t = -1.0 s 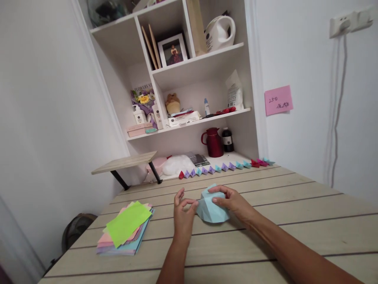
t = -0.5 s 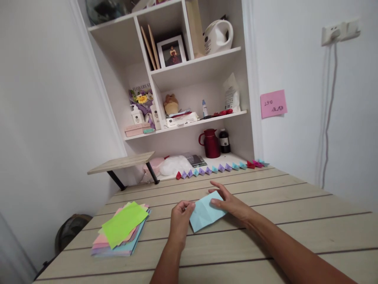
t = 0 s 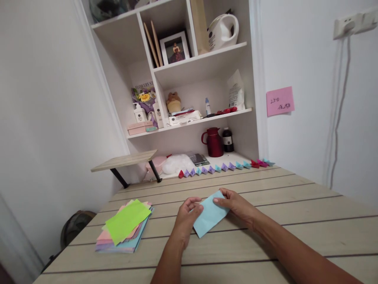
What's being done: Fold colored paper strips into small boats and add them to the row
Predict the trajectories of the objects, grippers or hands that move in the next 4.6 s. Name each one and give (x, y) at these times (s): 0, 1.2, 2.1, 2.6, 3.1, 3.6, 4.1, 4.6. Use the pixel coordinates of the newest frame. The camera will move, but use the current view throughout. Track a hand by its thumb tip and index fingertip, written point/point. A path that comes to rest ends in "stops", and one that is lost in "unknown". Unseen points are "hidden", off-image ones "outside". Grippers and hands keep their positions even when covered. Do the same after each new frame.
light blue paper sheet: (210, 214) (184, 196) (180, 195) (192, 197) (210, 216) (214, 195) (215, 209) (221, 212)
left hand: (204, 206)/(201, 203) (179, 196)/(179, 202) (175, 197)/(175, 202) (185, 197)/(183, 200) (207, 209)/(203, 210) (199, 204)/(197, 206) (200, 209)/(203, 206) (214, 224)/(222, 222)
right hand: (214, 200)/(219, 200) (219, 193)/(223, 192) (220, 193)/(224, 191) (220, 186)/(220, 186) (213, 207)/(216, 205) (223, 186)/(223, 187) (225, 226)/(221, 222) (236, 216)/(223, 209)

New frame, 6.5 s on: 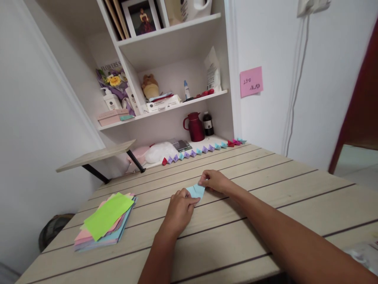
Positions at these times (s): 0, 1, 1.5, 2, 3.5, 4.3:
light blue paper sheet: (196, 192) (191, 186) (186, 200) (199, 188) (202, 190) (202, 191)
left hand: (194, 203)/(204, 200) (186, 192)/(194, 186) (186, 186)/(186, 184) (182, 184)/(190, 188) (193, 202)/(199, 196) (191, 202)/(199, 196)
right hand: (200, 185)/(203, 183) (190, 177)/(191, 179) (184, 191)/(185, 186) (192, 180)/(197, 181) (211, 185)/(200, 181) (208, 190)/(199, 184)

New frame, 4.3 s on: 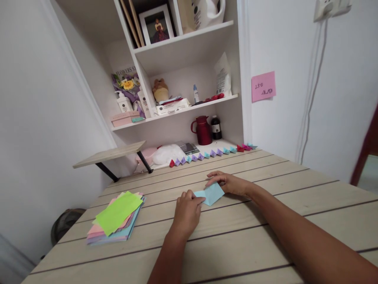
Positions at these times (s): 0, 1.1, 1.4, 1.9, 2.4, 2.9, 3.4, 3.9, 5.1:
light blue paper sheet: (211, 194) (210, 196) (206, 198) (207, 198) (209, 196) (204, 197) (198, 179) (192, 183) (189, 186)
left hand: (199, 205)/(208, 200) (196, 206)/(209, 201) (197, 207)/(210, 204) (198, 207)/(210, 197) (198, 210)/(216, 205) (199, 207)/(212, 207) (191, 188)/(182, 179) (192, 188)/(192, 189) (187, 187)/(184, 190)
right hand: (217, 194)/(208, 187) (216, 202)/(209, 198) (212, 197)/(214, 200) (209, 194)/(208, 192) (211, 183)/(211, 186) (207, 201)/(207, 194) (201, 185)/(208, 184) (194, 192)/(199, 188) (205, 166)/(199, 180)

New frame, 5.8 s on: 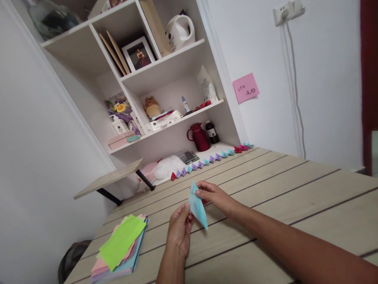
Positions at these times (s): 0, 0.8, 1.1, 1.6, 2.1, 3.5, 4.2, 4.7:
light blue paper sheet: (198, 207) (205, 218) (204, 222) (208, 222) (210, 227) (210, 223) stops
left hand: (191, 204)/(191, 208) (194, 217)/(196, 207) (191, 217)/(198, 209) (196, 226)/(203, 220) (201, 221)/(208, 216) (206, 224)/(209, 219) (201, 221)/(202, 221) (201, 224)/(205, 210)
right hand: (195, 193)/(194, 194) (211, 213)/(206, 206) (213, 216)/(206, 216) (224, 217)/(215, 217) (220, 225)/(213, 224) (215, 220)/(212, 217) (208, 212)/(212, 213) (208, 214)/(207, 208)

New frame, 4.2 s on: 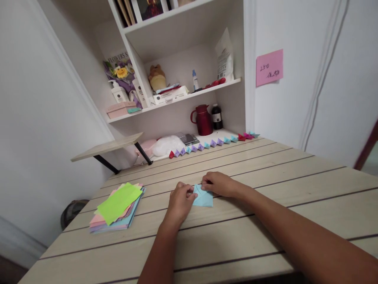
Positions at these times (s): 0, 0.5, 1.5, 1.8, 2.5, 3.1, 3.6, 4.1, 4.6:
light blue paper sheet: (203, 196) (204, 197) (206, 202) (195, 182) (192, 178) (197, 179) (204, 189) (201, 186) (203, 188)
left hand: (195, 195)/(195, 195) (194, 197)/(200, 186) (201, 201)/(200, 195) (192, 182)/(191, 186) (197, 182)/(197, 184) (193, 193)/(183, 171) (199, 198)/(204, 195) (200, 195)/(199, 189) (197, 188)/(195, 191)
right hand: (203, 188)/(206, 190) (202, 190)/(202, 185) (205, 200)/(204, 193) (196, 187)/(196, 181) (193, 183)/(193, 185) (204, 177)/(200, 179) (213, 193)/(205, 188) (206, 184)/(209, 185) (206, 185)/(207, 183)

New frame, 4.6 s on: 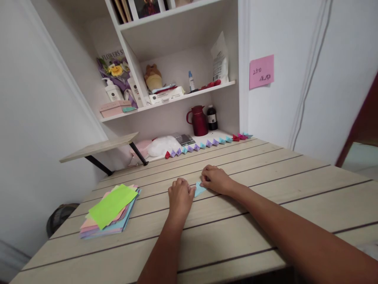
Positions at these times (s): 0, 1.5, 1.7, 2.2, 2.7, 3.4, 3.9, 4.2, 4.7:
light blue paper sheet: (199, 189) (202, 188) (200, 189) (197, 192) (195, 187) (197, 186) (196, 186) (197, 178) (197, 171)
left hand: (193, 188)/(191, 192) (200, 196)/(202, 192) (197, 197)/(200, 193) (198, 199)/(198, 187) (188, 189)/(192, 188) (191, 188)/(192, 187) (191, 186)/(193, 187) (185, 181)/(184, 178) (195, 180)/(196, 182)
right hand: (202, 185)/(203, 183) (208, 179)/(201, 179) (207, 175)/(202, 176) (207, 191)/(199, 190) (201, 187)/(195, 187) (200, 189)/(195, 184) (199, 184)/(195, 184) (200, 176)/(200, 179) (200, 169)/(201, 173)

